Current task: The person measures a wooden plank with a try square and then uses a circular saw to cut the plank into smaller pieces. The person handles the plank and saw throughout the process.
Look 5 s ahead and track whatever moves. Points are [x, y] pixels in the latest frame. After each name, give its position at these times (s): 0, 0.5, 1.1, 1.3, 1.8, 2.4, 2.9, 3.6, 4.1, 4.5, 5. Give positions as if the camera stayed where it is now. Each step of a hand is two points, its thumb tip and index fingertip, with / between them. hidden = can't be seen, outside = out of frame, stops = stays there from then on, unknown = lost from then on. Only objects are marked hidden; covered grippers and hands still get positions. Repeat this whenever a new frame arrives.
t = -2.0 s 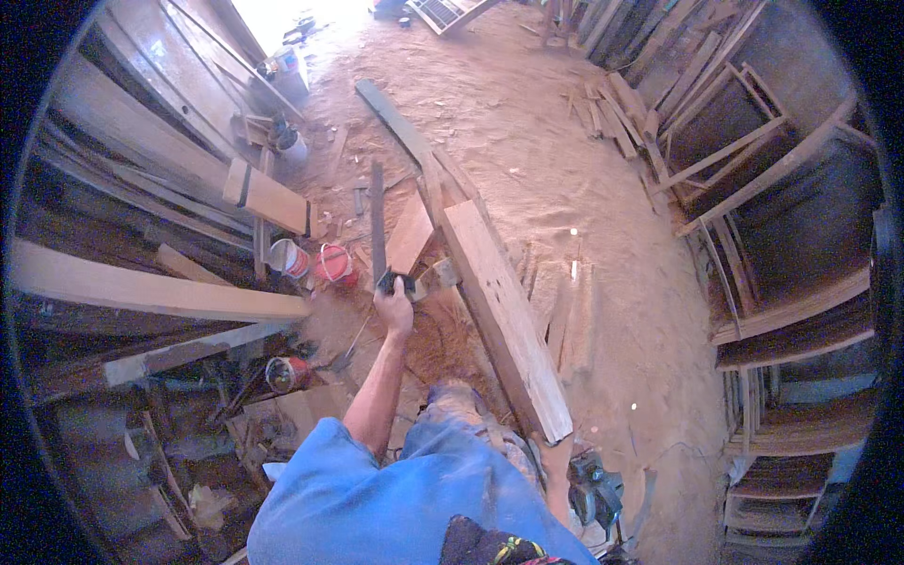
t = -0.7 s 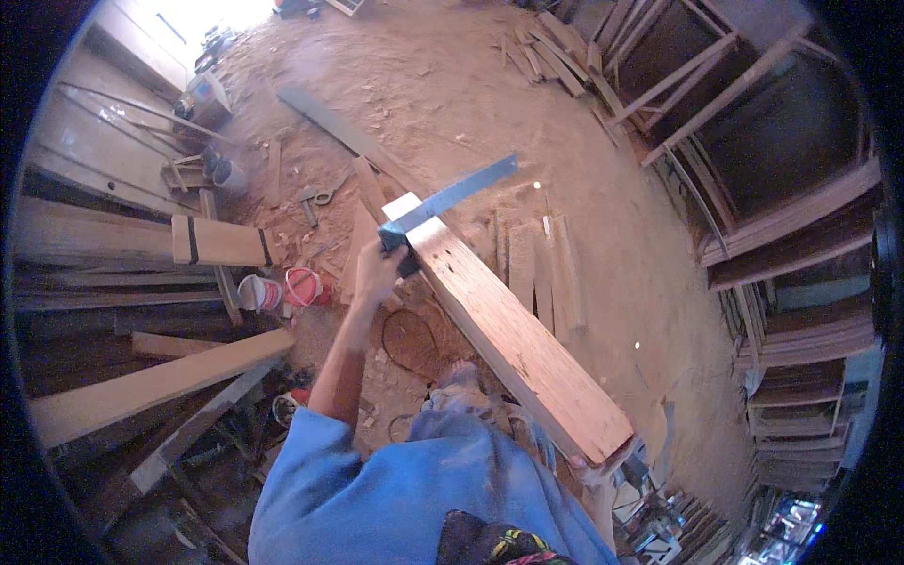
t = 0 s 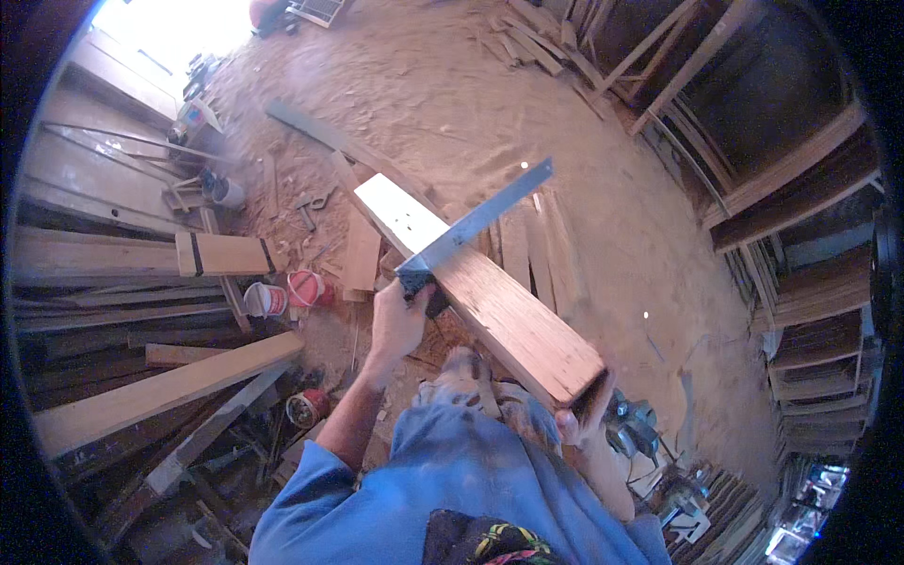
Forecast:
metal try square with black handle: [459, 234] [568, 332] [476, 306] [386, 341] [451, 331] [450, 249] [324, 213] [404, 177] [406, 185] [481, 254] [569, 352]
thick pale wooden plank: [466, 278] [468, 280] [465, 284] [484, 282] [481, 287] [501, 285] [492, 300] [470, 291] [470, 297] [485, 301] [471, 288]
left hand: [429, 289]/[427, 280] [526, 398]/[521, 388] [467, 373]/[468, 363] [422, 349]/[419, 346] [507, 356]/[476, 342] [452, 286]/[450, 275] [352, 253]/[351, 243] [380, 212]/[381, 210] [383, 224]/[386, 220] [443, 313]/[442, 297] [519, 421]/[516, 408]
right hand: [546, 417]/[597, 353] [546, 402]/[578, 335] [532, 402]/[570, 344] [555, 383]/[574, 361] [539, 419]/[541, 402] [603, 370]/[621, 328] [577, 428]/[615, 379] [543, 456]/[623, 391] [531, 462]/[615, 393] [537, 453]/[594, 361] [528, 439]/[577, 345]

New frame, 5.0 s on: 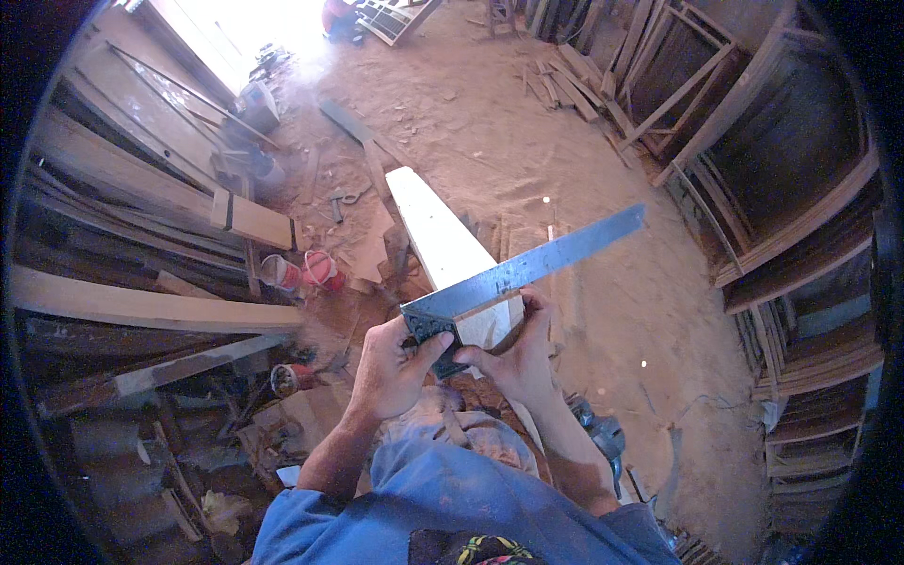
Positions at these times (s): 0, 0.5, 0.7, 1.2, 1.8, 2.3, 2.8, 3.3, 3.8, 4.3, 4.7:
metal try square with black handle: [501, 278] [485, 280] [356, 266] [330, 390] [376, 441] [392, 432] [389, 448] [401, 433] [385, 423] [318, 318] [372, 171]
thick pale wooden plank: [445, 247] [449, 249] [463, 269] [453, 264] stops
teal electric hand planer: [600, 438] [600, 438] [600, 438] [586, 433] [585, 429] [536, 385] [531, 376] [514, 346] [413, 212] [362, 142] [372, 162]
left hand: [443, 334]/[445, 326] [429, 336]/[429, 324] [357, 332]/[359, 322] [342, 395]/[336, 396] [388, 450]/[372, 451] [400, 440]/[384, 440] [402, 454]/[388, 456] [409, 441]/[393, 442] [394, 429]/[383, 436] [314, 336]/[322, 345] [365, 210]/[364, 208]
right hand: [451, 363]/[518, 290] [474, 367]/[519, 314] [505, 377]/[540, 339] [600, 434]/[611, 427] [612, 452]/[603, 450] [579, 401]/[568, 401] [577, 391]/[565, 394] [558, 353]/[551, 367] [482, 221]/[480, 240] [412, 133]/[423, 157] [452, 179]/[453, 208]

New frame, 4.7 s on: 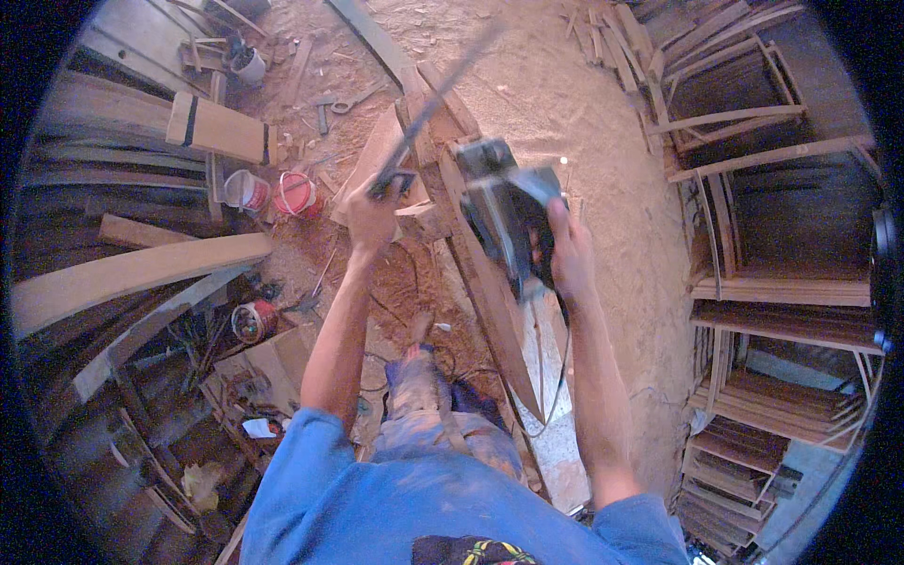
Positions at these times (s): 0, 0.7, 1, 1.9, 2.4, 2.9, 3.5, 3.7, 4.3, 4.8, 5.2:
metal try square with black handle: [417, 124] [483, 149] [483, 151] [375, 154] [528, 278] [523, 337] [523, 339] [511, 320] [508, 376] [532, 383] [533, 385]
teal electric hand planer: [508, 212] [522, 241] [521, 251] [488, 188] [562, 387] [580, 444] [579, 438] [574, 421] [576, 447] [589, 468] [588, 466]
left hand: [397, 183]/[393, 176] [432, 175]/[439, 161] [430, 179]/[439, 159] [379, 216]/[372, 210] [486, 309]/[485, 301] [491, 357]/[497, 343] [499, 351]/[502, 345] [483, 349]/[481, 345] [497, 386]/[499, 378] [513, 396]/[514, 388] [513, 395]/[519, 384]
right hand: [555, 200]/[535, 230] [566, 247]/[547, 272] [562, 267]/[544, 288] [521, 138]/[506, 164] [594, 390]/[574, 388] [603, 462]/[589, 453] [605, 445]/[587, 439] [599, 409]/[583, 405] [605, 453]/[589, 454] [610, 481]/[598, 473] [608, 476]/[593, 467]

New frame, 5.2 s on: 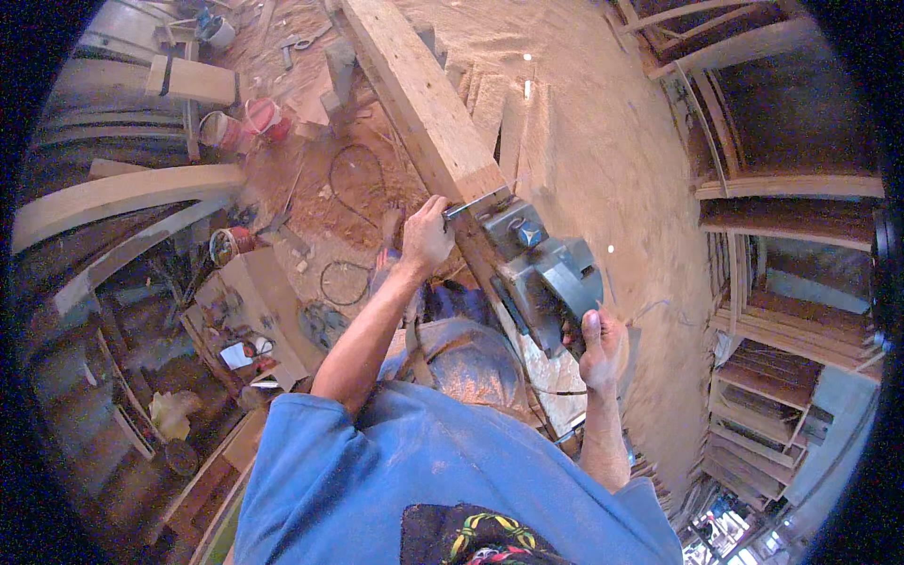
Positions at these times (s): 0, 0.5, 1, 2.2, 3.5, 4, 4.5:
metal try square with black handle: [468, 205] [311, 203] [305, 322] [332, 304] [333, 319] [318, 295] [354, 320]
teal electric hand planer: [540, 275] [512, 238] [482, 172] [502, 234] outside [401, 9] [540, 235]
left hand: [444, 220]/[448, 205] [328, 245]/[323, 248] [325, 352]/[321, 361] [346, 336]/[340, 344] [350, 348]/[346, 354] [340, 325]/[338, 333] [370, 348]/[369, 354]
right hand: [586, 310]/[566, 308] [566, 258]/[547, 274] [534, 150]/[518, 184] [565, 242]/[542, 262] outside outside [601, 210]/[571, 232]

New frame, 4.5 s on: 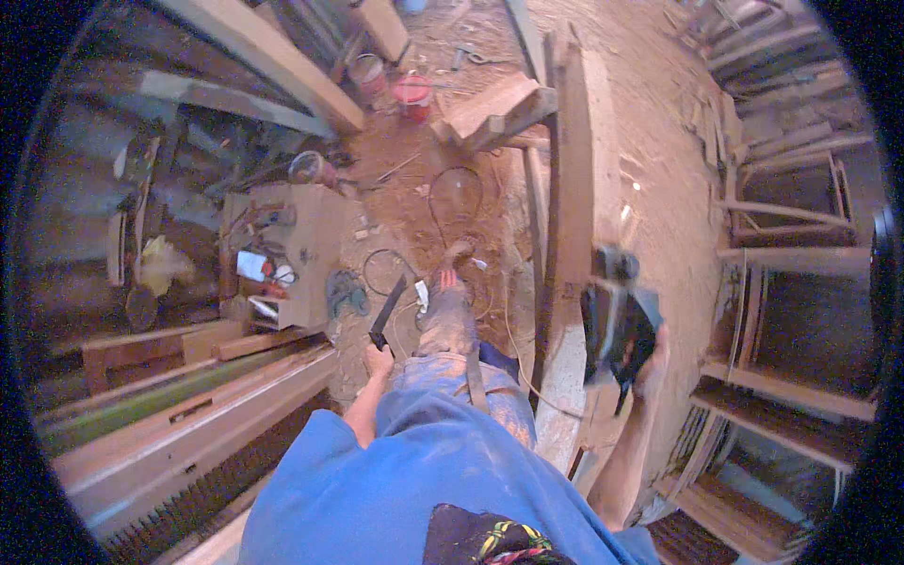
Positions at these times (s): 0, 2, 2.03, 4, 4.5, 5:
metal try square with black handle: [387, 312] [299, 294] [298, 295] [267, 304] stops
teal electric hand planer: [617, 322] [379, 201] [378, 203] [393, 208] stops
left hand: [387, 344]/[380, 349] [319, 275]/[307, 273] [319, 275]/[307, 273] unknown
right hand: [667, 324]/[639, 330] [393, 211]/[394, 212] [394, 211]/[394, 213] unknown

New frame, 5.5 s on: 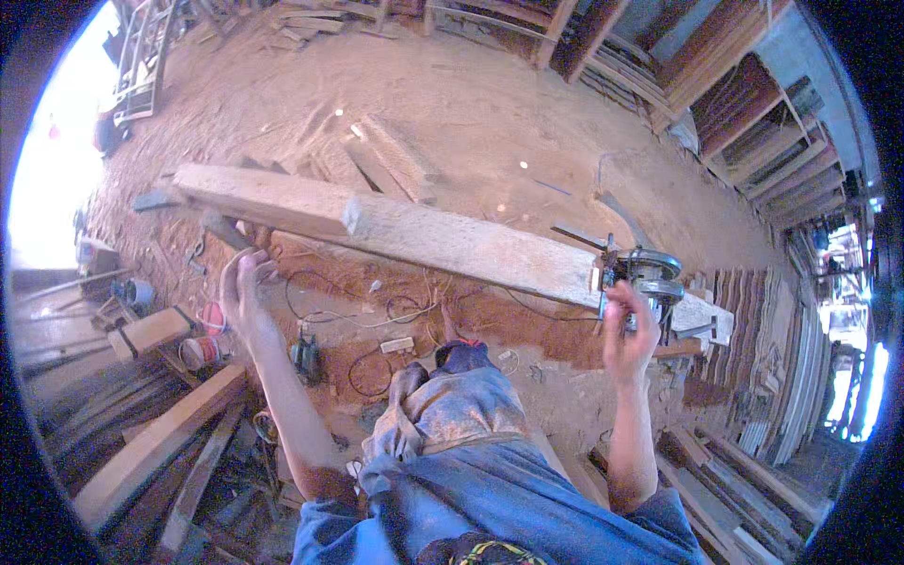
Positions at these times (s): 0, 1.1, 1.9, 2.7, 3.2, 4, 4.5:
thick pale wooden plank: [261, 198] [326, 177] [321, 203] [255, 181] [241, 179] stops
silver circular saw: [643, 282] [640, 304] [658, 259] [532, 192] [436, 198] [379, 221] [371, 222]
left hand: [246, 265]/[248, 255] [328, 236]/[286, 235] [327, 269]/[332, 269] [329, 184]/[287, 216] [297, 196]/[286, 215] [322, 210]/[320, 219] [312, 211]/[313, 217]
right hand: [617, 313]/[626, 295] [667, 327]/[669, 305] [679, 265]/[678, 236] [568, 203]/[559, 184] [462, 214]/[465, 203] [382, 238]/[386, 225] [370, 236]/[378, 229]

